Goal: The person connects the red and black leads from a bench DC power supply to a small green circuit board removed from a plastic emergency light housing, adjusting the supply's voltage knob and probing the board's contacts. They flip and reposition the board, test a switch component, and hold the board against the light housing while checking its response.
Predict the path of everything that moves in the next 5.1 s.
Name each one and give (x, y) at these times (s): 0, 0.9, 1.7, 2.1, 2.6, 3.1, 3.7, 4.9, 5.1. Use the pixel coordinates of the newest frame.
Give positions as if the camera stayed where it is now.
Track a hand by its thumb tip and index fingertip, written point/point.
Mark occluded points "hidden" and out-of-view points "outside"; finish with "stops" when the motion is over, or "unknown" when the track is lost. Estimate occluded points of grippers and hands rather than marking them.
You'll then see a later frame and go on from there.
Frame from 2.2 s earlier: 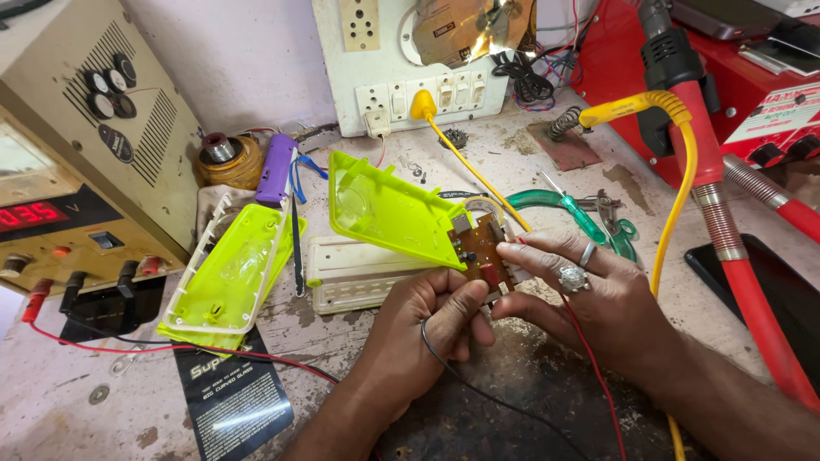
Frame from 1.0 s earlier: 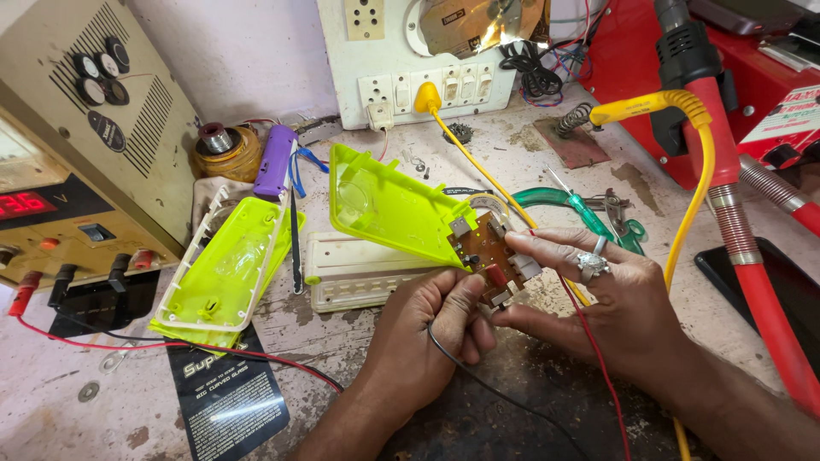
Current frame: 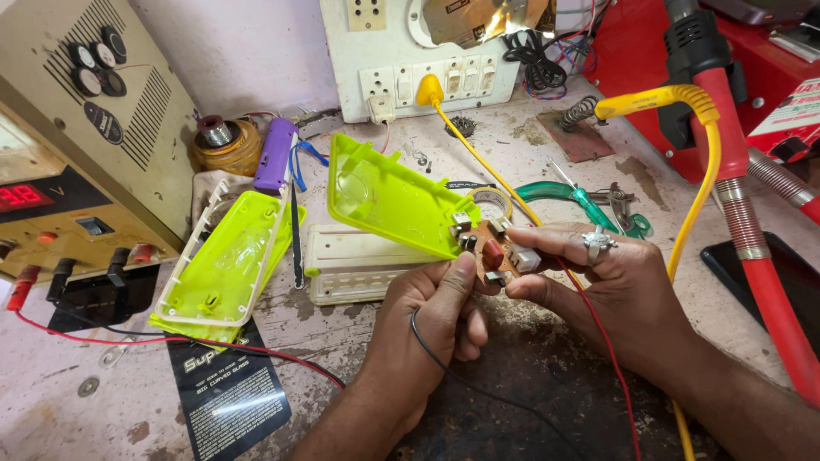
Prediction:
small green and brown circuit board: (493, 254) (498, 251) (524, 275) (519, 262) (526, 274) stops
red power supply lead: (611, 352) (615, 347) (660, 322) (640, 328) (682, 337) (665, 325) (648, 324) (646, 325) (640, 325)
black power supply lead: (487, 393) (505, 390) (539, 374) (539, 382) (534, 379) (534, 388) (535, 374) stops
left hand: (469, 258)/(490, 297) (482, 262)/(503, 294) (501, 283)/(492, 293) (492, 271)/(479, 306) (498, 287)/(492, 287) (482, 305)/(490, 291) (480, 300)/(489, 287) (494, 299)/(496, 289) (494, 300)/(496, 290)
right hand: (516, 291)/(515, 232) (519, 292)/(522, 242) (543, 266)/(530, 247) (551, 255)/(535, 225) (573, 262)/(539, 241) (560, 282)/(552, 266) (556, 275)/(554, 255) (561, 283)/(563, 261) (558, 282)/(559, 258)

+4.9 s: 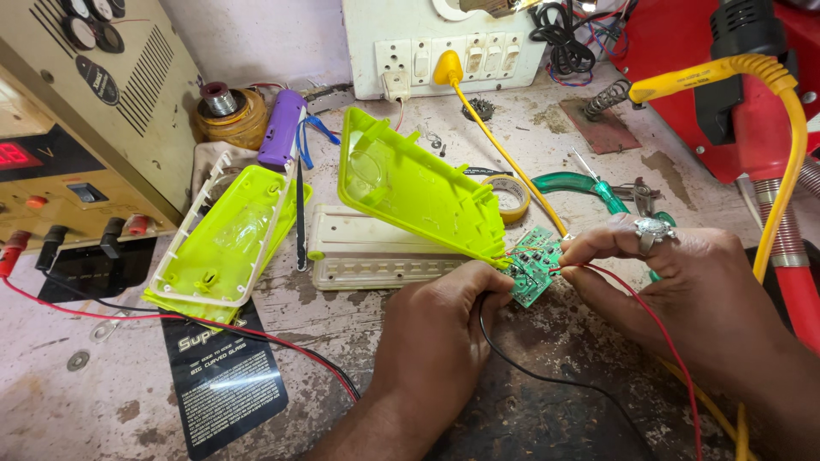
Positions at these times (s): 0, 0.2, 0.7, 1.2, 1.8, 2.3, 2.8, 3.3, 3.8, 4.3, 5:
black power supply lead: (543, 378) (542, 378) (541, 382) (542, 381) (543, 382) (544, 381) (544, 380) (543, 381) (543, 385) (541, 382) (569, 368)
left hand: (503, 294)/(506, 284) (504, 295)/(506, 284) (505, 297)/(507, 288) (501, 295)/(506, 285) (505, 297)/(507, 288) (505, 295)/(503, 288) (504, 294)/(502, 287) (505, 295)/(503, 287) (508, 295)/(503, 289) (505, 295)/(505, 288) (546, 318)/(511, 317)

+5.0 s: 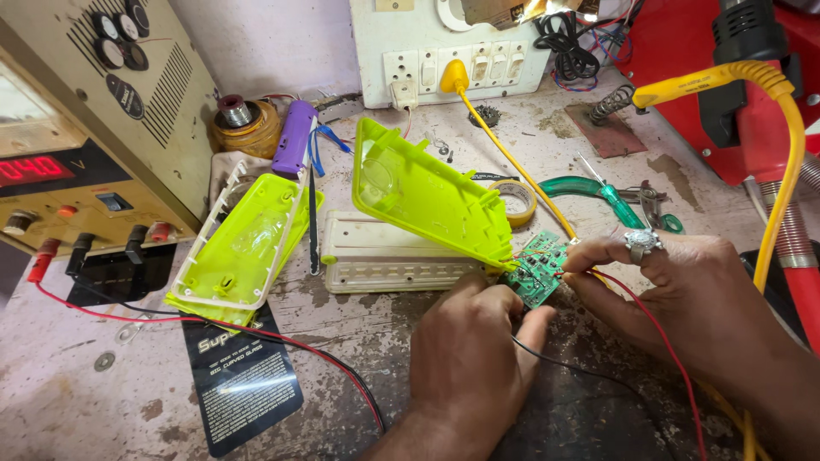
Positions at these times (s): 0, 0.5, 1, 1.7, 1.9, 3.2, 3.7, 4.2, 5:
black power supply lead: (577, 369) (573, 358) (571, 364) (560, 360) (557, 360) (558, 363) (554, 369) stops
left hand: (554, 320)/(519, 319) (547, 316)/(515, 320) (548, 322)/(515, 316) (532, 314)/(497, 277) (528, 317)/(493, 282) (509, 314)/(495, 290) (501, 296)/(497, 287) (504, 288)/(509, 267) (512, 291)/(502, 272)

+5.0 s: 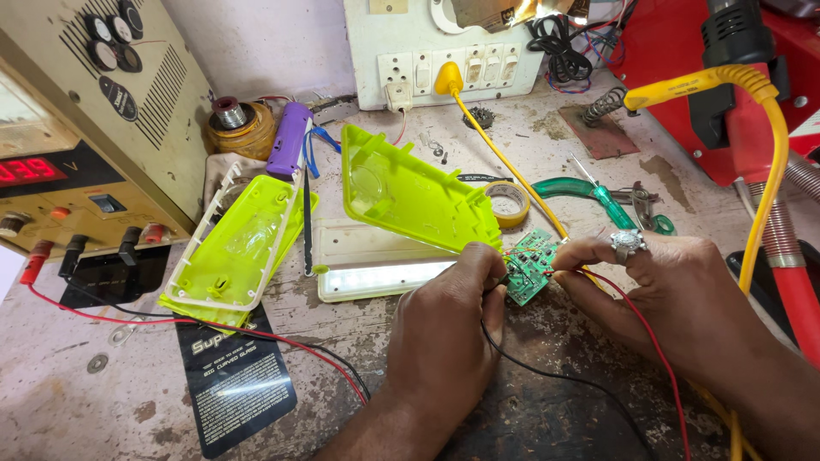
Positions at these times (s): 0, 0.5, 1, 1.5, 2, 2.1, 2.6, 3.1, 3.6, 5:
black power supply lead: (545, 374) (547, 374) (543, 380) (562, 371) (561, 371) (556, 369) (549, 363) stops
left hand: (504, 290)/(494, 272) (503, 292)/(493, 273) (495, 299)/(492, 288) (532, 310)/(504, 307) (528, 313)/(507, 308) (525, 317)/(506, 304) (514, 308)/(487, 286) (512, 308)/(500, 296) (512, 305)/(500, 297) (509, 288)/(496, 284)

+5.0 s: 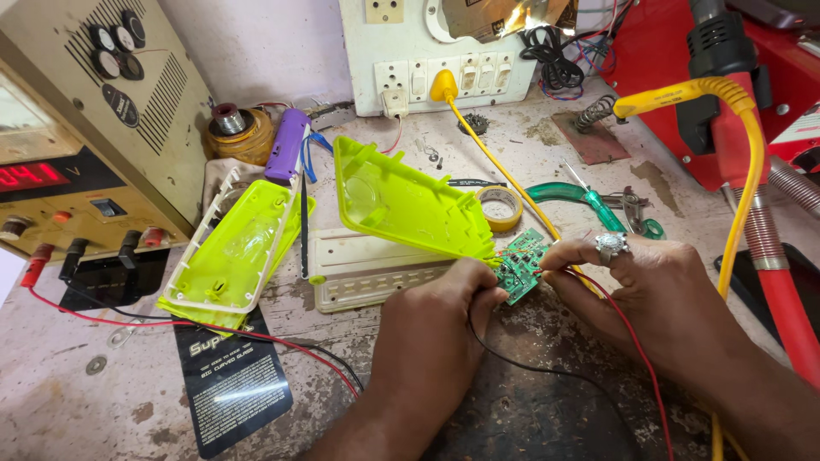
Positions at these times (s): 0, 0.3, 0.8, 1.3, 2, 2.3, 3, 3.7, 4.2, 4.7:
red power supply lead: (634, 333) (635, 334) (635, 333) (638, 332) (639, 331) (638, 332) (678, 341) (690, 317) (685, 325) (698, 315)
left hand: (501, 290)/(489, 286) (498, 289)/(488, 286) (498, 291)/(486, 292) (499, 294)/(490, 293) (501, 291)/(490, 289) (499, 291)/(489, 289) (500, 292)/(486, 291) (502, 308)/(488, 302) (505, 309)/(492, 306) (483, 308)/(487, 289)
right hand: (550, 281)/(554, 257) (550, 281)/(553, 258) (549, 282)/(555, 259) (549, 283)/(555, 260) (549, 283)/(554, 256) (548, 283)/(555, 260) (570, 263)/(575, 249) (580, 246)/(564, 244) (565, 254)/(542, 244) (563, 269)/(547, 241)

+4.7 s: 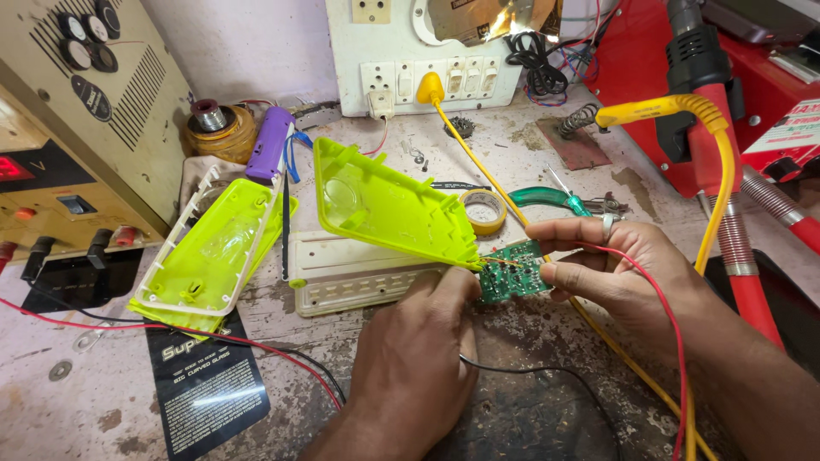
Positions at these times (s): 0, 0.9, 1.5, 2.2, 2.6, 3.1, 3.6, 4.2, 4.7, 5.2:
small green and brown circuit board: (514, 273) (498, 304) (515, 300) (523, 299) (522, 280) (520, 283) (514, 286) stops
red power supply lead: (674, 320) (702, 323) (692, 326) (685, 321) (695, 314) (715, 310) (672, 336) (637, 362) stops
black power supply lead: (532, 370) (527, 358) (539, 390) (549, 397) (531, 380) (527, 379) (521, 381) (516, 380) (514, 374) (518, 373)
lime green housing half: (389, 205) (399, 201) (401, 203) (407, 201) (405, 199) stops
white LED light panel: (361, 273) (365, 257) stops
left hand: (465, 311)/(470, 292) (519, 356)/(468, 310) (531, 361)/(485, 307) (539, 356)/(501, 305) (498, 307)/(498, 292) (493, 308)/(489, 299) (481, 303)/(479, 297) (470, 301)/(466, 304) (473, 293)/(465, 296) (474, 296)/(469, 297)
right hand: (544, 274)/(530, 246) (548, 283)/(541, 292) (548, 280)/(536, 278) (556, 308)/(541, 280) (557, 283)/(547, 263) (590, 250)/(560, 235) (555, 305)/(556, 292) (546, 323)/(546, 303) stops

